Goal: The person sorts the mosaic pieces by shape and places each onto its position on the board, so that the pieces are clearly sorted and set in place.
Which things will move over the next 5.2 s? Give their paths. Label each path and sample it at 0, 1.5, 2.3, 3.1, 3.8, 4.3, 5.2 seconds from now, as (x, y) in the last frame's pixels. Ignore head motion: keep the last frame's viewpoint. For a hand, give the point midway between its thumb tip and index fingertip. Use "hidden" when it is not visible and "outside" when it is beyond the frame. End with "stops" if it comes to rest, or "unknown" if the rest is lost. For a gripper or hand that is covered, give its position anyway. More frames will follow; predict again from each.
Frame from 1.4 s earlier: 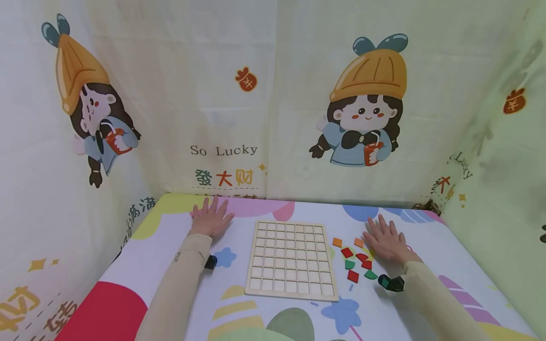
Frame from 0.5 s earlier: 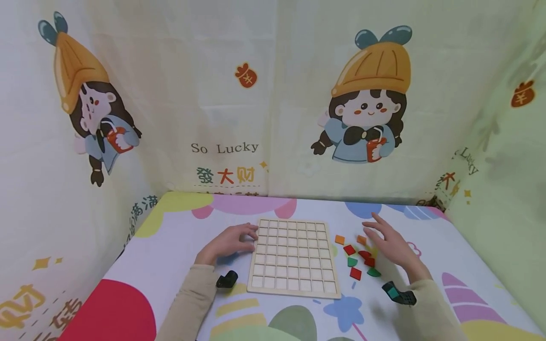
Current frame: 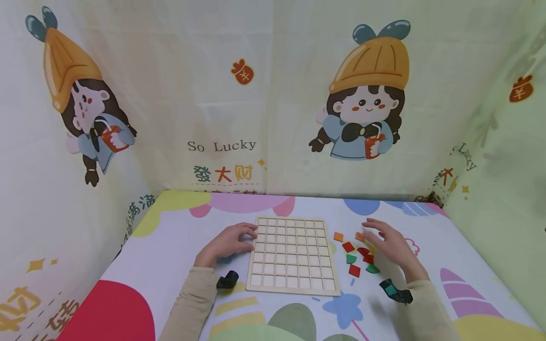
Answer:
red square tile: (348, 247) (348, 244) (348, 243) (334, 232) (305, 232) (285, 236) (281, 237)
right hand: (364, 232) (347, 248) (346, 246) (333, 236) (304, 235) (283, 239) (279, 240)

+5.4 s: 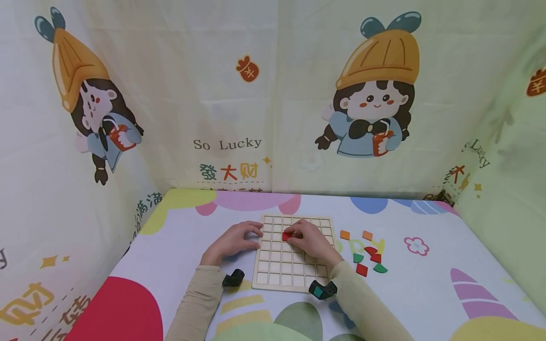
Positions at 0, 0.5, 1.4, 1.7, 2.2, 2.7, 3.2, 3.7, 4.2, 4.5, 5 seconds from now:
right hand: (285, 238) (285, 238) (285, 238) (288, 236) (326, 226) (360, 229) (366, 232) (369, 237) stops

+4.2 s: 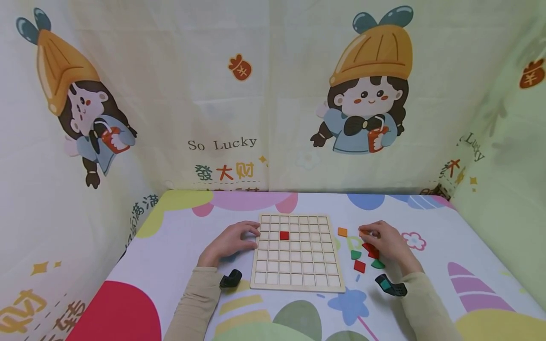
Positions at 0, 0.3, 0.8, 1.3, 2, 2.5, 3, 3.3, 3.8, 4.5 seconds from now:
pale orange square tile: (364, 232) (365, 231) (365, 231) (364, 232) (363, 230) (344, 225) (320, 225) (310, 227) (301, 230) (295, 234)
right hand: (362, 236) (363, 236) (364, 236) (365, 237) (363, 232) (345, 228) (320, 229) (310, 229) (300, 233) (294, 236)

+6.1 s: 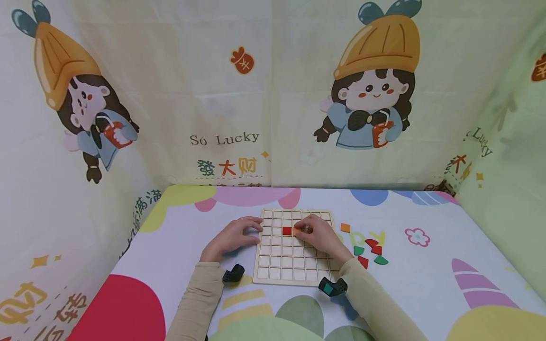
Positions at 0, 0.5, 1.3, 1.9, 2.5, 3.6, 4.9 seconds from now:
right hand: (295, 233) (295, 233) (339, 217) (350, 218) (346, 228) (346, 228) (343, 222)

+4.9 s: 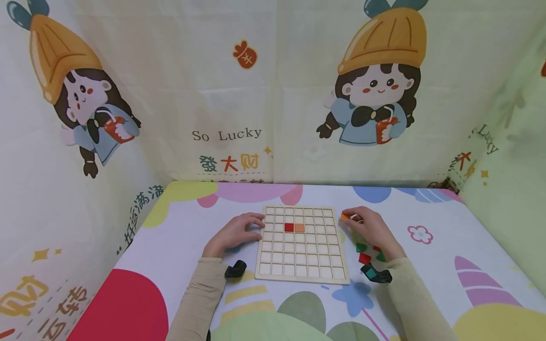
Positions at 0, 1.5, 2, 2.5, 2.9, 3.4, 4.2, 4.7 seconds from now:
orange square tile: (346, 217) (317, 223) (311, 221) (311, 223) (310, 226) stops
right hand: (346, 220) (316, 226) (312, 223) (312, 225) (311, 227) stops

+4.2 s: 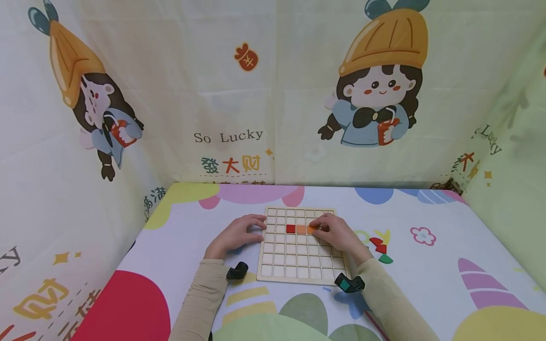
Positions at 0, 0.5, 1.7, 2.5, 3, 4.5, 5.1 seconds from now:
right hand: (312, 231) (312, 232) (358, 231) (373, 261) (367, 265) (365, 264) (364, 260)

